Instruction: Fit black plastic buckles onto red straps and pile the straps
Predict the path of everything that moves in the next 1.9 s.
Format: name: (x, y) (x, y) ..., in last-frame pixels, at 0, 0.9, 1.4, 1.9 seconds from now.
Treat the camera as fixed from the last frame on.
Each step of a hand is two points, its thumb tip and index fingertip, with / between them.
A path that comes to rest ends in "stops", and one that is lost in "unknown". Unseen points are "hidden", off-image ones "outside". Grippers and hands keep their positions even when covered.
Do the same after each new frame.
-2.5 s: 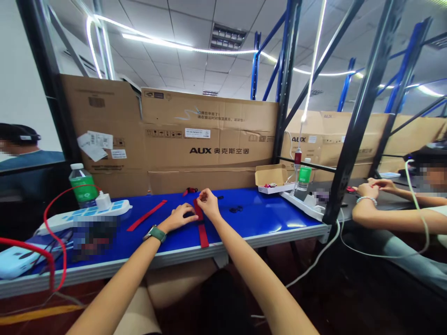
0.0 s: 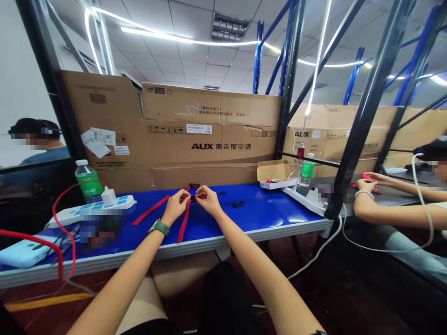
red strap: (185, 218) (203, 214) (210, 215) (201, 203)
right hand: (196, 198)/(197, 194) (193, 195)/(195, 195) (193, 199)/(193, 195) (194, 210)/(194, 200)

